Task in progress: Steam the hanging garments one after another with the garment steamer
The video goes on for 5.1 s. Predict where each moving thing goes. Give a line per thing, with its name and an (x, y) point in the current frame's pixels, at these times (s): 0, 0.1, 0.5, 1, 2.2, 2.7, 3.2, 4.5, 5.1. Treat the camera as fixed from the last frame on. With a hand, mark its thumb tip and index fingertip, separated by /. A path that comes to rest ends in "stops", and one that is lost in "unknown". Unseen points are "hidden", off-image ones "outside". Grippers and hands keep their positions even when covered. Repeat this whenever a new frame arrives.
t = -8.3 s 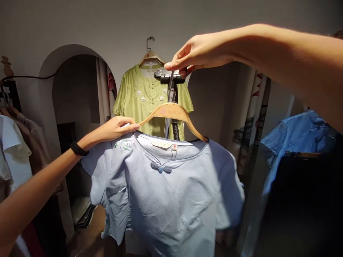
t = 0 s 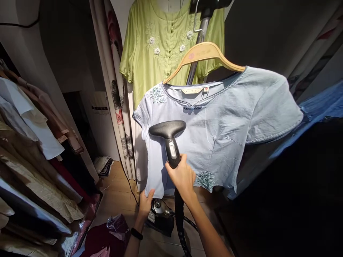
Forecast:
light blue blouse on wooden hanger: hidden hidden (197, 133) (192, 132) (198, 128) hidden hidden hidden (184, 130)
black garment steamer head: (169, 138) (168, 142) (168, 146) (164, 151) (174, 136) (175, 130) (171, 133) (169, 152) (159, 171)
right hand: (169, 163)/(177, 159) (169, 167)/(176, 163) (170, 170)/(177, 166) (182, 171)/(182, 162) (194, 153)/(195, 144) (196, 145)/(194, 137) (191, 149)/(192, 141) (178, 176)/(181, 173) (167, 196)/(167, 189)

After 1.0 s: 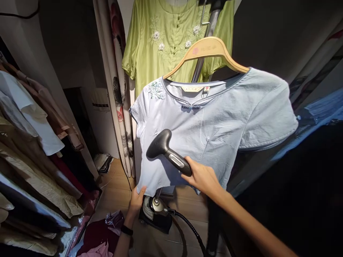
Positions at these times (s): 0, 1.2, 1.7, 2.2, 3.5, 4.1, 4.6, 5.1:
light blue blouse on wooden hanger: (196, 132) (202, 128) hidden hidden hidden (187, 129) (188, 132) (192, 132)
black garment steamer head: (166, 151) (176, 135) (178, 130) (174, 132) (171, 151) (160, 170) (162, 171) (174, 159)
left hand: (146, 185)/(147, 185) (145, 150)/(145, 148) unknown
right hand: (184, 171)/(184, 162) (197, 153)/(198, 144) (199, 145)/(197, 137) (194, 149)/(195, 141) (179, 176)/(183, 173) (168, 196)/(168, 188) (166, 195)/(168, 188) (175, 185)/(182, 180)

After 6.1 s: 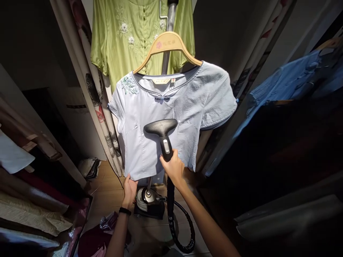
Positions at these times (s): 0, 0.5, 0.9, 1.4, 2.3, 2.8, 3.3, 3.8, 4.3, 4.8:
light blue blouse on wooden hanger: (163, 118) (163, 119) (168, 120) (164, 120) (161, 118) (159, 122) (156, 120) (158, 121) (157, 122) (153, 125)
black garment steamer head: (162, 134) (158, 143) (159, 127) (155, 126) (166, 129) (168, 139) (174, 125) (181, 112) (172, 140) (170, 151)
left hand: (129, 173)/(132, 169) (147, 166)/(147, 161) (149, 170)/(147, 165) (143, 170)/(141, 164) (140, 169)/(135, 165) (141, 167)/(135, 164) (142, 163)/(145, 161) (161, 164)/(160, 163) (159, 169)/(160, 169) (153, 170)/(154, 167)
right hand: (162, 156)/(170, 151) (160, 164)/(166, 159) (160, 149)/(168, 144) (155, 149)/(163, 144) (167, 150)/(175, 146) (173, 160)/(178, 155) (176, 145)/(181, 142) (183, 136)/(190, 130) (179, 159)/(182, 155) (176, 170)/(178, 165)

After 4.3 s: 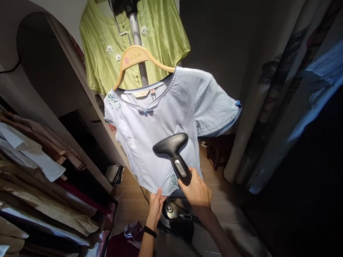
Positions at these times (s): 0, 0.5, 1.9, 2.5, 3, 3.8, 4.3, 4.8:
light blue blouse on wooden hanger: (158, 132) (155, 135) (158, 136) (164, 132) (165, 131) (171, 136) (173, 135) (175, 135)
black garment steamer head: (173, 153) (173, 165) (172, 157) (164, 158) (158, 147) (189, 176) (182, 180) (170, 148)
left hand: (161, 187)/(164, 187) (155, 187)/(158, 184) (165, 198)/(167, 192) (169, 202)/(171, 193) (169, 204)/(169, 193) (167, 203)/(171, 200) unknown
right hand: (182, 177)/(186, 171) (179, 190)/(183, 184) (191, 182)/(192, 171) (179, 186)/(182, 179) (170, 176)/(173, 169) (190, 205)/(200, 199) (184, 212)/(194, 205) (173, 182)/(182, 175)

